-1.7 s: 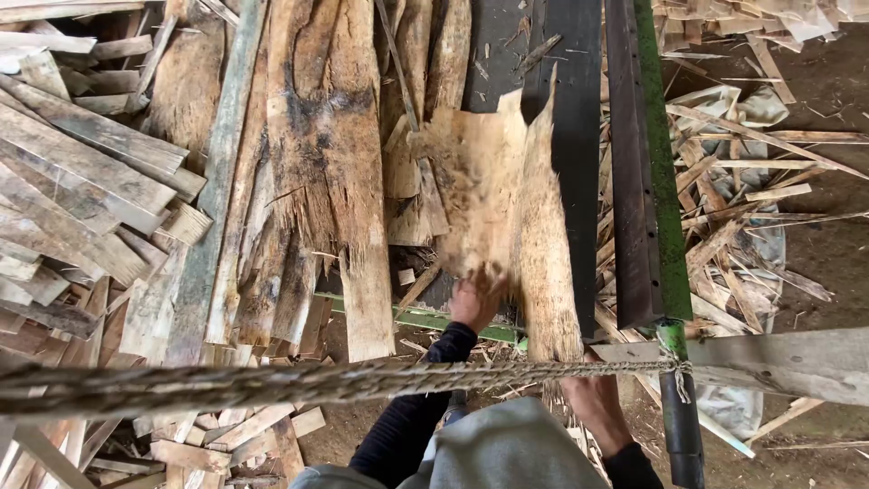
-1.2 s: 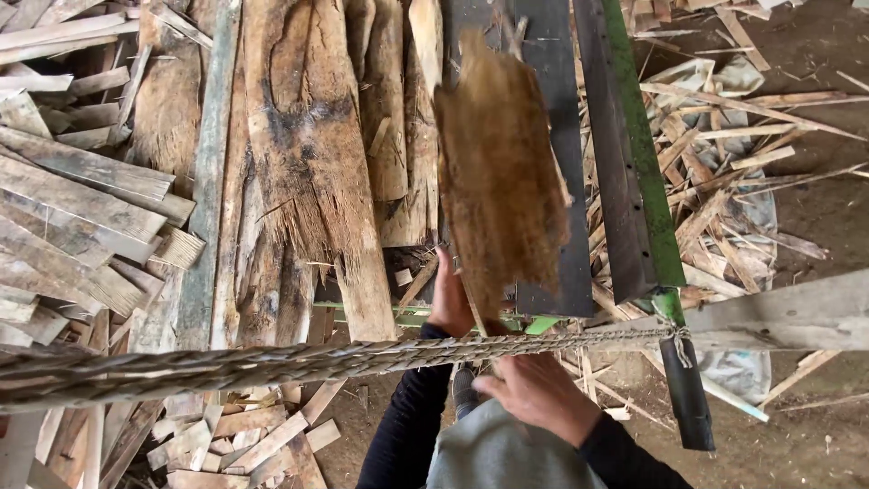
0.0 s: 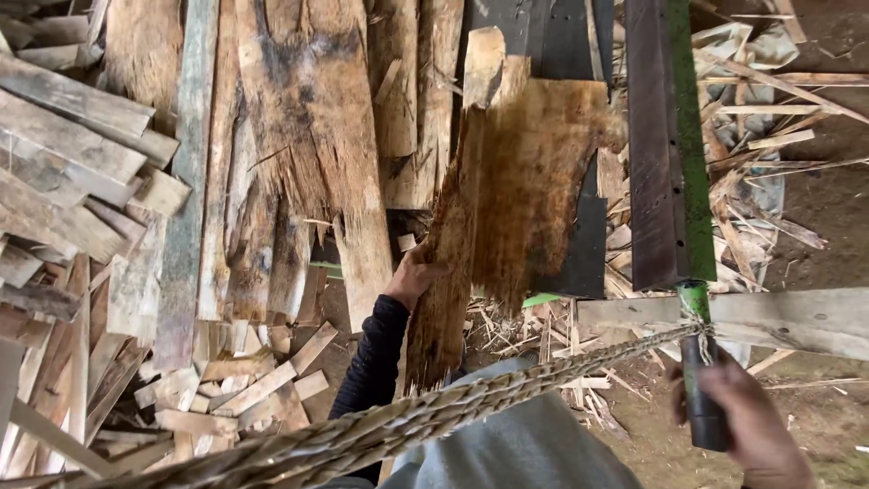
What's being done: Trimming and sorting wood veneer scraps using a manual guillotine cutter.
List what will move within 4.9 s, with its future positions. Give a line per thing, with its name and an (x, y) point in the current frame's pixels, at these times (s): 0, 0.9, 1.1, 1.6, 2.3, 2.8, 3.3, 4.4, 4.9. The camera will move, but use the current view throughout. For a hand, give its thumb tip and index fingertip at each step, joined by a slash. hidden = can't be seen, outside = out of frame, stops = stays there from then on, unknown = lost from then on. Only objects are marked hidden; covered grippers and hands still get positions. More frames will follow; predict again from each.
green guillotine blade arm with black handle: (671, 163) (665, 161) (660, 164) (661, 157) (634, 161) (658, 145) (670, 142) (666, 156) (679, 151)
brown stained veneer sheet with ragged end: (509, 190) (534, 170) (520, 167) (525, 150) (502, 161) (495, 166) (512, 126) (559, 172) (562, 153)
left hand: (425, 257)/(429, 244) (515, 207)/(510, 181) (463, 234)/(474, 228) (476, 209)/(475, 187) (442, 226)/(438, 216) (578, 193)/(538, 157) (507, 134)/(511, 134) (525, 204)/(522, 188) (531, 187)/(517, 165)
right hand: (696, 372)/(679, 360) (668, 372)/(686, 342) (664, 369)/(682, 343) (673, 368)/(696, 337) (634, 371)/(649, 362) (647, 366)/(672, 363) (666, 369)/(690, 364) (663, 366)/(683, 359) (690, 357)/(706, 346)

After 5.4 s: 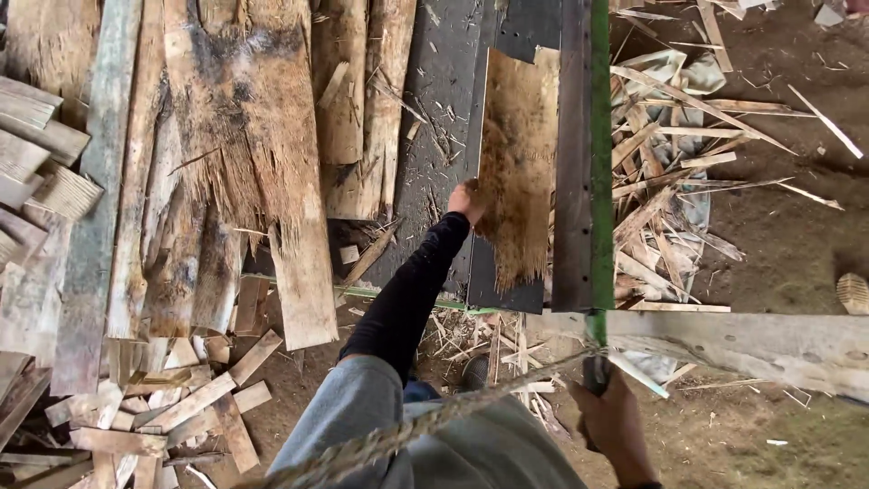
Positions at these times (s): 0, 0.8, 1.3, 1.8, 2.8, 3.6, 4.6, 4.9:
green guillotine blade arm with black handle: (584, 170) (593, 169) (589, 171) (588, 183) (592, 205) (592, 205) (591, 203) (615, 198)
brown stained veneer sheet with ragged end: (519, 166) (536, 174) (538, 170) (531, 180) (505, 230) (356, 230) stops
narrow tan veneer strip: hidden hidden hidden hidden (532, 332) (543, 336) (426, 229) (435, 218)
left hand: (484, 190)/(485, 181) (517, 199)/(511, 193) (513, 204)/(507, 207) (511, 217)/(501, 220) (483, 291)/(488, 284) (485, 291)/(481, 257) (409, 230)/(406, 225) (415, 220)/(408, 216)
right hand: (568, 380)/(588, 377) (581, 373)/(600, 367) (576, 370)/(594, 362) (575, 375)/(593, 371) (541, 319)/(544, 312) (529, 362)/(539, 360) (591, 380)/(596, 373) (626, 397)/(640, 384)

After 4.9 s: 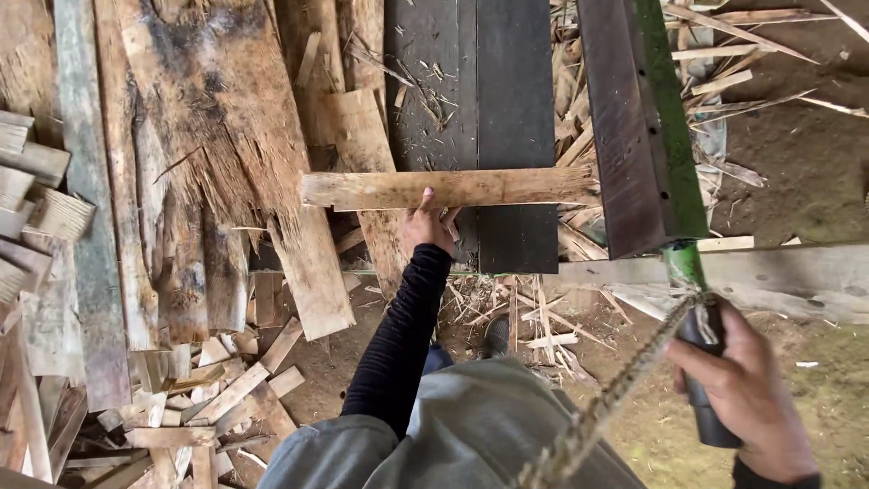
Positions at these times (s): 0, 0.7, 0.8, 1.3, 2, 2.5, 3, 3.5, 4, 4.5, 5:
green guillotine blade arm with black handle: (642, 143) (604, 119) (597, 119) (582, 116) (607, 119) (619, 115) (620, 140) (617, 138) (616, 145) (573, 144) (604, 153)
brown stained veneer sheet with ragged end: (367, 160) (367, 160) (367, 160) (367, 160) (367, 160) (354, 207) (499, 192) (550, 167) (540, 158) (504, 160) (438, 203)
narrow tan veneer strip: (448, 189) (433, 216) (448, 252) (402, 258) hidden hidden hidden hidden hidden hidden hidden
left hand: (428, 193)/(421, 190) (422, 210)/(418, 202) (437, 241)/(436, 235) (440, 333)/(437, 313) (348, 316)/(321, 301) (419, 237)/(394, 214) (474, 207)/(472, 194) (526, 204)/(510, 168) (522, 193)/(505, 159) (502, 199)/(491, 179) (425, 204)/(436, 215)
right hand: (668, 348)/(681, 333) (613, 333)/(631, 334) (611, 329)/(631, 329) (598, 319)/(608, 306) (618, 325)/(623, 306) (625, 332)/(631, 322) (612, 340)/(625, 340) (601, 348)/(632, 321) (619, 346)/(635, 324) (580, 337)/(596, 328) (597, 351)/(621, 339)

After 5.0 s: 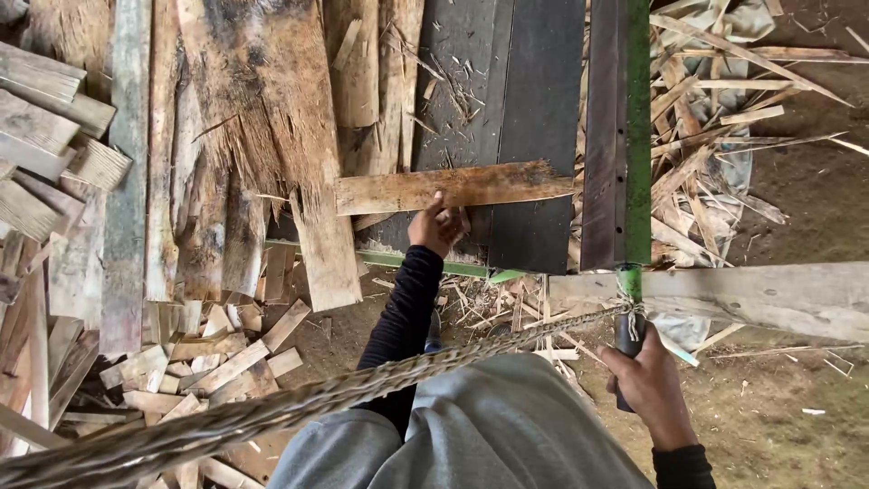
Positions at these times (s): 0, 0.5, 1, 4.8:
green guillotine blade arm with black handle: (618, 149) (643, 142) (588, 146) outside
brown stained veneer sheet with ragged end: (455, 186) (477, 183) (425, 194) hidden
long grey-green veneer strip: (128, 149) (128, 149) (128, 149) (76, 147)
left hand: (437, 197)/(447, 209) (469, 194)/(470, 200) (443, 199)/(450, 209) (261, 276)/(266, 248)
right hand: (601, 345)/(624, 336) (653, 343)/(676, 328) (595, 338)/(611, 333) unknown

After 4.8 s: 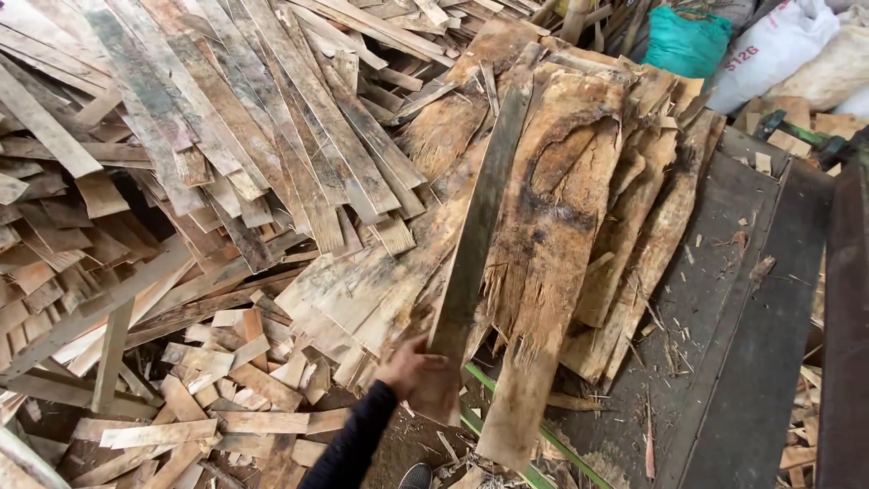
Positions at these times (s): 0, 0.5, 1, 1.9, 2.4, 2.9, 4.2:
green guillotine blade arm with black handle: (850, 326) outside outside outside outside outside outside
long grey-green veneer strip: (478, 231) (628, 281) (720, 374) (801, 411) (782, 405) (776, 402) (752, 386)
left hand: (438, 360)/(446, 340) (540, 426)/(549, 400) outside outside outside outside/(686, 461) outside/(683, 459)

